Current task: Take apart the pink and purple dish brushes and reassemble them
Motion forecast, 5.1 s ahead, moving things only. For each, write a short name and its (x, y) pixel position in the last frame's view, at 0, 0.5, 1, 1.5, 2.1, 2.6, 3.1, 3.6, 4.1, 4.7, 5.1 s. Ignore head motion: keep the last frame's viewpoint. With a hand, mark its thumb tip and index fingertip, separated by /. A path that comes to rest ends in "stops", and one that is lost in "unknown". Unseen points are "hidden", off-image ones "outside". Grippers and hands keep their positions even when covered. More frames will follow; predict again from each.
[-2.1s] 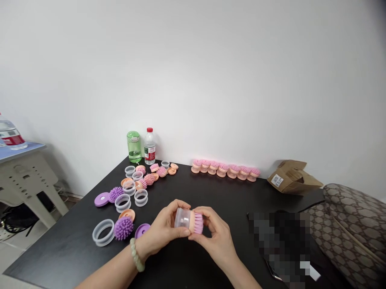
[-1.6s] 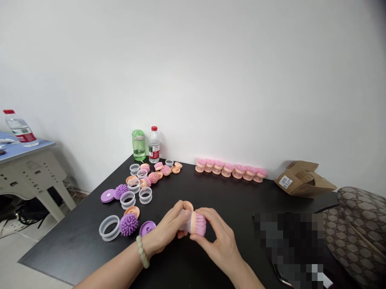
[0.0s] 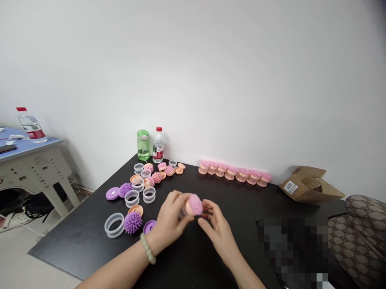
pink bristle brush head: (194, 206) (176, 198) (185, 208) (186, 212) (185, 213) (186, 212) (191, 221) (187, 216) (186, 215) stops
clear plastic brush body: (184, 210) (187, 204) (196, 213) (197, 217) (197, 217) (197, 220) (202, 222) (199, 218) stops
peach brush cap: (194, 209) (195, 211) (204, 217) (204, 220) (205, 220) (204, 224) (208, 226) (202, 219) stops
left hand: (191, 215)/(193, 198) (188, 207)/(180, 192) (195, 219)/(189, 207) (199, 230)/(191, 208) (201, 235)/(190, 213) (200, 224)/(188, 219) (204, 239)/(199, 216) (189, 226)/(193, 212) (196, 229)/(191, 209) stops
right hand: (198, 216)/(201, 202) (194, 217)/(191, 204) (198, 224)/(203, 206) (196, 228)/(204, 210) (201, 233)/(205, 211) (202, 236)/(204, 215) (205, 214)/(201, 223) (207, 211)/(195, 216) (207, 213)/(197, 218) (197, 224)/(200, 203) (198, 223)/(199, 206)

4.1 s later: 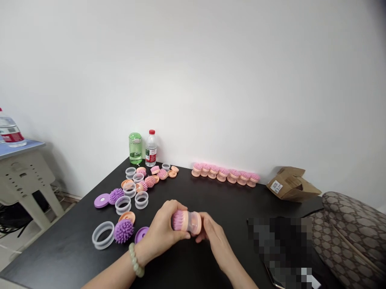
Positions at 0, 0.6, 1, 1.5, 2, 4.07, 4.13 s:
pink bristle brush head: (180, 221) (179, 219) (179, 219) (181, 219) (188, 180) (189, 165) (189, 165)
clear plastic brush body: (192, 222) (191, 221) (191, 221) (190, 221) (187, 185) (188, 169) (188, 169)
peach brush cap: (197, 223) (196, 221) (195, 221) (193, 222) (186, 188) (187, 172) (187, 172)
pink bristle brush head: (163, 174) (163, 174) (163, 174) (163, 174) (163, 174) (154, 189) (156, 188)
left hand: (190, 234)/(185, 214) (188, 233)/(185, 213) (189, 234)/(185, 212) (187, 234)/(184, 213) (179, 239)/(185, 203) (145, 185)/(148, 179) (147, 185)/(149, 180)
right hand: (200, 217)/(191, 223) (191, 229)/(193, 207) (192, 228)/(193, 210) (188, 229)/(185, 213) (186, 187)/(189, 189) unknown

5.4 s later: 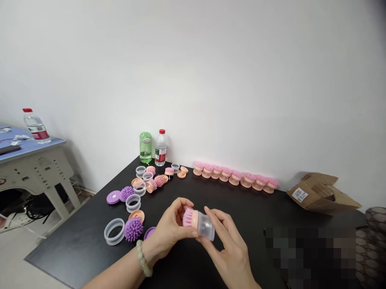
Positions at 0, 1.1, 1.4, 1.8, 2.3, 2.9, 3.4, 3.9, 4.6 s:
pink bristle brush head: (191, 219) (189, 214) (189, 214) (188, 213) (190, 215) (163, 191) (161, 194) (166, 195) (181, 207)
clear plastic brush body: (206, 226) (203, 224) (204, 223) (203, 222) (203, 223) (171, 188) (166, 187) (172, 193) (191, 210)
peach brush cap: (184, 169) (184, 169) (184, 169) (184, 169) (184, 169) (184, 169) (182, 170) (189, 186) (204, 206)
peach brush cap: (182, 174) (182, 174) (182, 174) (182, 174) (182, 174) (182, 174) (182, 174) (186, 192) hidden
left hand: (203, 236)/(193, 208) (199, 228)/(195, 208) (201, 229)/(195, 208) (199, 226)/(194, 208) (201, 229)/(194, 208) (167, 188)/(163, 184) (162, 185)/(160, 186) (169, 190)/(165, 189) (189, 208)/(184, 203)
right hand: (204, 230)/(204, 210) (202, 231)/(202, 214) (201, 231)/(207, 208) (202, 231)/(209, 208) (201, 230)/(204, 213) (196, 201)/(196, 195) (182, 172)/(181, 167) (187, 188)/(188, 188) (204, 210)/(206, 201)

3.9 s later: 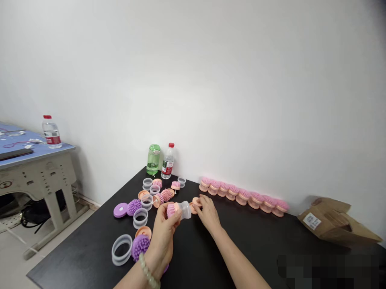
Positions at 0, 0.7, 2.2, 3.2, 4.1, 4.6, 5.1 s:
pink bristle brush head: (174, 211) (194, 228) (201, 240) (210, 242) (205, 246) (254, 209) (283, 212)
clear plastic brush body: (185, 210) (205, 231) (215, 247) (224, 250) (216, 249) (253, 216) (279, 216)
peach brush cap: (197, 202) (219, 228) (228, 252) (235, 255) (222, 252) (252, 220) (277, 218)
peach brush cap: (193, 209) hidden (193, 220) stops
left hand: (182, 206)/(176, 205) (203, 229)/(196, 222) (220, 265)/(205, 234) (218, 250)/(214, 235) (208, 257)/(210, 237) (204, 247)/(208, 225) unknown
right hand: (195, 204)/(195, 204) (217, 231)/(217, 221) (219, 263)/(222, 234) (230, 251)/(223, 249) (211, 259)/(210, 234) (251, 213)/(254, 212) (278, 213)/(286, 215)

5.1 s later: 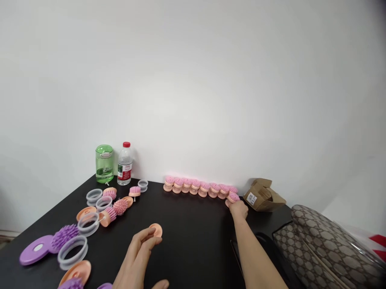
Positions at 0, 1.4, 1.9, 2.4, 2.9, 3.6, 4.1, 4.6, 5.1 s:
pink bristle brush head: (108, 217) hidden (172, 253) (183, 248) (172, 259) (173, 278) (171, 283) (180, 263) (178, 260)
clear plastic brush body: (104, 204) (104, 204) (125, 221) (150, 241) (155, 266) (153, 282) (150, 283) (163, 270) (162, 264)
right hand: (230, 199)/(235, 199) (141, 235)/(135, 221) (166, 259)/(168, 242) (176, 256)/(182, 233) (170, 264)/(172, 240) (167, 288)/(170, 259) outside/(167, 269) (173, 272)/(172, 256) (171, 266)/(174, 253)

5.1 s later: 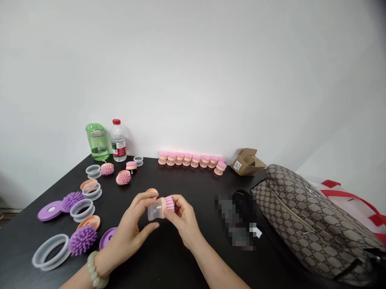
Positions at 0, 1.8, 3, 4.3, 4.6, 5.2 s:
pink bristle brush head: (168, 206) (138, 199) (140, 212) (141, 215) (143, 213) (142, 209)
clear plastic brush body: (155, 210) (147, 208) (153, 212) (150, 219) (156, 212) (154, 209)
peach brush cap: (152, 192) hidden (166, 211) (160, 218) (163, 211) (161, 210)
left hand: (158, 219)/(160, 202) (150, 212)/(144, 191) (159, 222)/(147, 207) (154, 209)/(146, 220) (161, 222)/(153, 208) (153, 209)/(150, 204)
right hand: (162, 211)/(166, 204) (153, 201)/(146, 194) (158, 221)/(159, 199) (156, 226)/(152, 206) (156, 215)/(161, 213) (155, 221)/(158, 200)

